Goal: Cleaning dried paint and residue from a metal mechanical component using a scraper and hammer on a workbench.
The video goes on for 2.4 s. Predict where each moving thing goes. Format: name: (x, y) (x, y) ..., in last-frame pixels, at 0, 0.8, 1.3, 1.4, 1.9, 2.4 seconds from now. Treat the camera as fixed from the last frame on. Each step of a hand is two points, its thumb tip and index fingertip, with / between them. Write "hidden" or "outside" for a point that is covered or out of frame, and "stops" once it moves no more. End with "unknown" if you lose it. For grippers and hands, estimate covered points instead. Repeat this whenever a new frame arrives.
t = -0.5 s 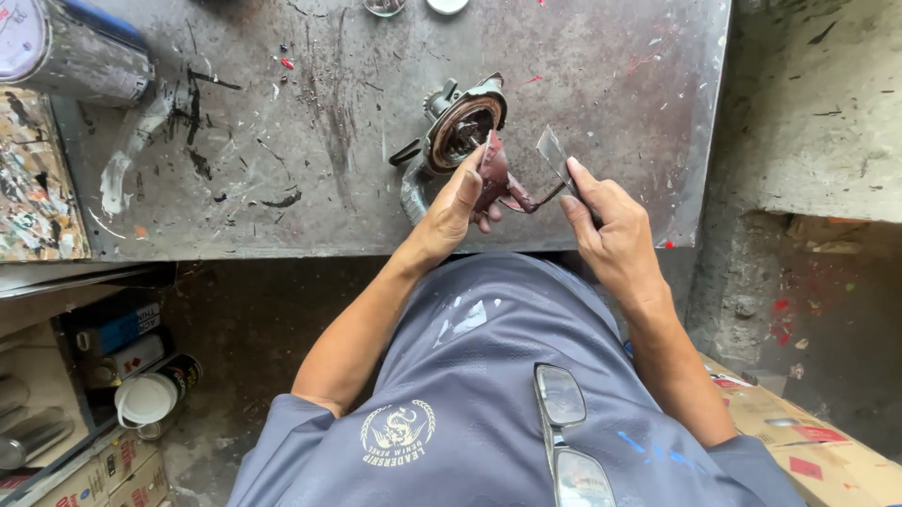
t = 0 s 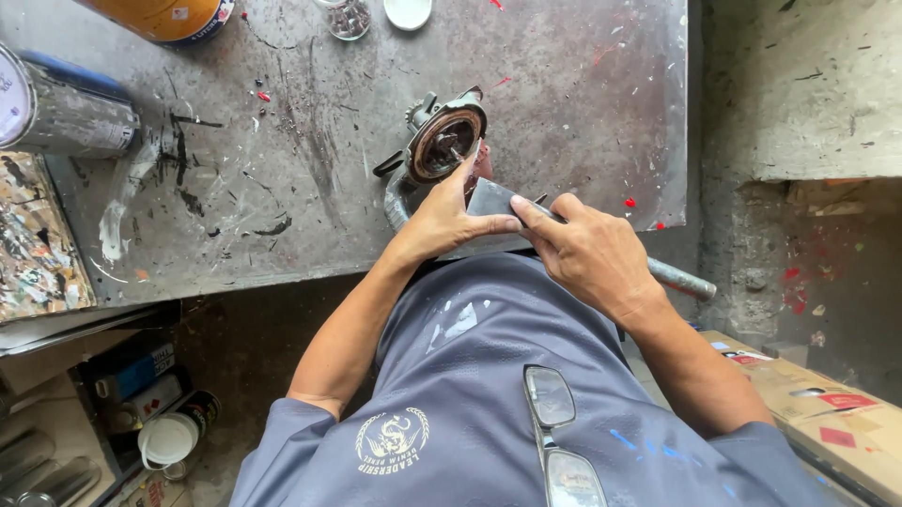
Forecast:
long-handled metal scraper: (585, 242) (581, 234) (563, 238) (563, 239) stops
left hand: (524, 226)/(492, 146) (523, 221)/(512, 184) (517, 220)/(502, 188) (515, 220)/(501, 189) (513, 215)/(490, 196) (518, 211)/(485, 196)

